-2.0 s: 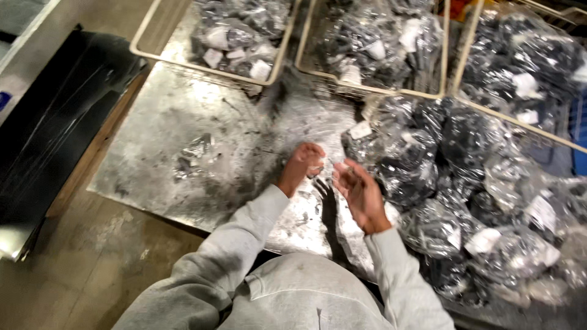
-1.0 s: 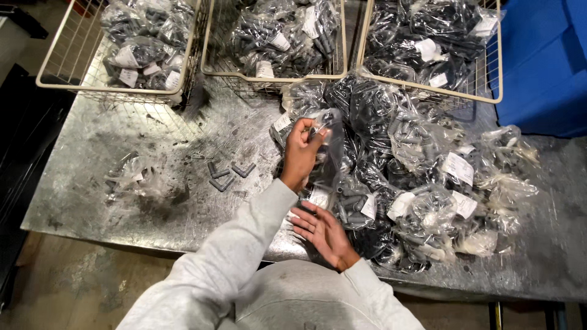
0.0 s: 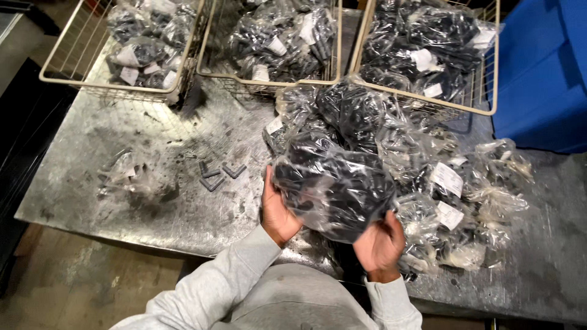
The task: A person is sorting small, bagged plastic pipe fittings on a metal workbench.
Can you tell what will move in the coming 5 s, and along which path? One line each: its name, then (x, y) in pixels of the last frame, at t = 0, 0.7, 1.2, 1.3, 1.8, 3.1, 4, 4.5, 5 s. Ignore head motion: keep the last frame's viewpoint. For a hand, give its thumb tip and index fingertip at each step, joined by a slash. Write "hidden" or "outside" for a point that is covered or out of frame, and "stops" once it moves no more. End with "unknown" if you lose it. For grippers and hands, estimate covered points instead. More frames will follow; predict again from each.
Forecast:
large bag of black fittings: (332, 188) (369, 198) (407, 162) (460, 102) (434, 73) stops
labelled bag of short gray fittings: (405, 147) (405, 147) (405, 147) (405, 147) (418, 153) (298, 165) (235, 179) (221, 204) (233, 221)
left hand: (269, 167)/(307, 160) (299, 167)/(325, 164) (349, 126)/(365, 123) (374, 66)/(393, 58) (407, 164)/(410, 148) (267, 147)/(275, 146) (198, 162)/(209, 158) (179, 188)/(196, 187) (192, 201)/(209, 201)
right hand: (391, 210)/(375, 189) (434, 217)/(399, 194) (480, 171)/(450, 152) (554, 119)/(501, 85) (472, 162)/(463, 158) (331, 170)/(331, 168) (248, 170)/(242, 161) (236, 194)/(231, 191) (246, 209)/(245, 208)

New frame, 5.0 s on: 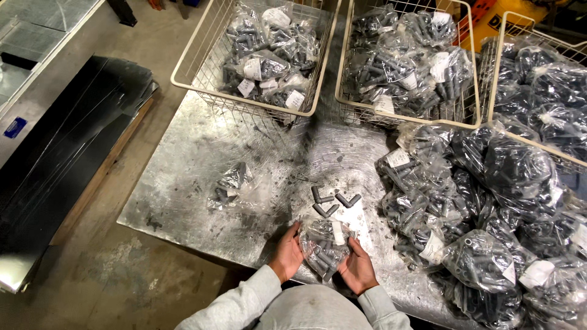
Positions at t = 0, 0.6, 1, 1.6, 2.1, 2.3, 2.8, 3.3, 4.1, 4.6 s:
labelled bag of short gray fittings: (324, 246) (320, 222) (323, 24) (310, 53) stops
bag of long gray elbow fittings: (408, 215) (408, 215) (408, 215) (408, 215) (412, 202) (422, 211) (419, 231) (418, 228) (402, 229) (485, 77)
left hand: (299, 223)/(308, 223) (298, 197)/(307, 201) (264, 44)/(276, 48) (390, 214)/(380, 204) (395, 195)/(392, 202) (405, 217)/(403, 215) (400, 219)/(386, 204) (386, 211)/(387, 206) (377, 209)/(373, 205) (442, 158)/(426, 132)
right hand: (348, 238)/(347, 236) (347, 210)/(339, 206) (419, 29)/(389, 42) (407, 261)/(398, 257) (415, 268)/(402, 264) (451, 249)/(426, 235) (436, 228)/(434, 229) (434, 229)/(432, 227) (423, 219)/(420, 220) (528, 145)/(518, 138)

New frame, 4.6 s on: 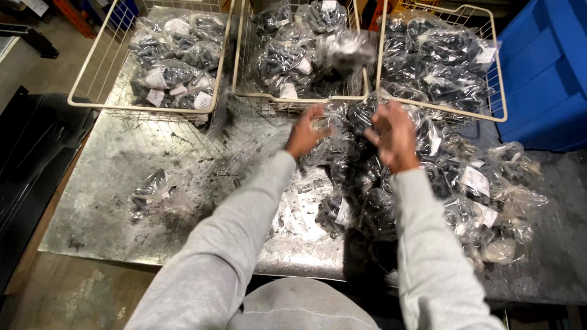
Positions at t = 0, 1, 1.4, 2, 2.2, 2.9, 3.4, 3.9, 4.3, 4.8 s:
bag of long gray elbow fittings: (347, 50) (336, 83) stops
loose clear bag of gray elbows: (311, 155) (312, 172) (314, 179) (317, 190) (316, 195) (293, 225) (281, 241) (285, 233) (292, 236) (288, 232)
left hand: (333, 130)/(320, 109) (268, 165)/(290, 160) (274, 177)/(289, 165) (271, 180)/(280, 174) (285, 192)/(278, 177) (283, 226)/(283, 228) (272, 229)/(275, 225) (285, 218)/(285, 217) (303, 232)/(299, 213) (289, 232)/(291, 233)
right hand: (393, 104)/(389, 100) (340, 175)/(326, 172) (343, 180)/(343, 175) (352, 189)/(340, 181) (353, 191)/(336, 183) (318, 235)/(321, 219) (301, 237)/(303, 232) (295, 231)/(299, 226) (295, 224)/(288, 221) (287, 232)/(285, 206)

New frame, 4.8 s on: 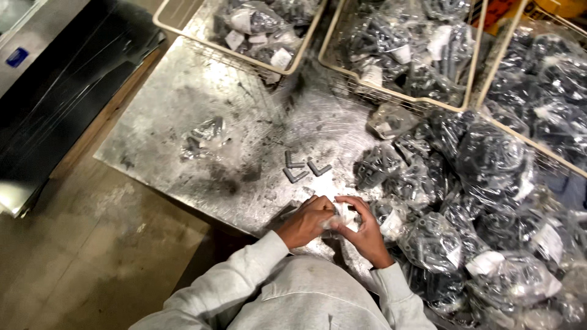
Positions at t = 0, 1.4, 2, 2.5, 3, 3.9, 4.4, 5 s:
loose clear bag of gray elbows: (330, 225) (351, 206) (413, 54) (403, 72) stops
bag of gray fittings with large label: (392, 121) (392, 121) (392, 121) (401, 124) (379, 201) (320, 217) (299, 217) outside
left hand: (329, 224)/(331, 226) (337, 185)/(349, 183) (414, 62)/(413, 42) (403, 104)/(403, 114) (360, 157)/(377, 161) (294, 183)/(309, 188) (271, 187)/(283, 192) outside
right hand: (331, 226)/(336, 199) (365, 220)/(366, 208) (384, 248)/(390, 234) (387, 256)/(382, 245) (410, 206)/(404, 197) (344, 218)/(343, 216) (319, 208)/(313, 206) (365, 2)/(345, 7)

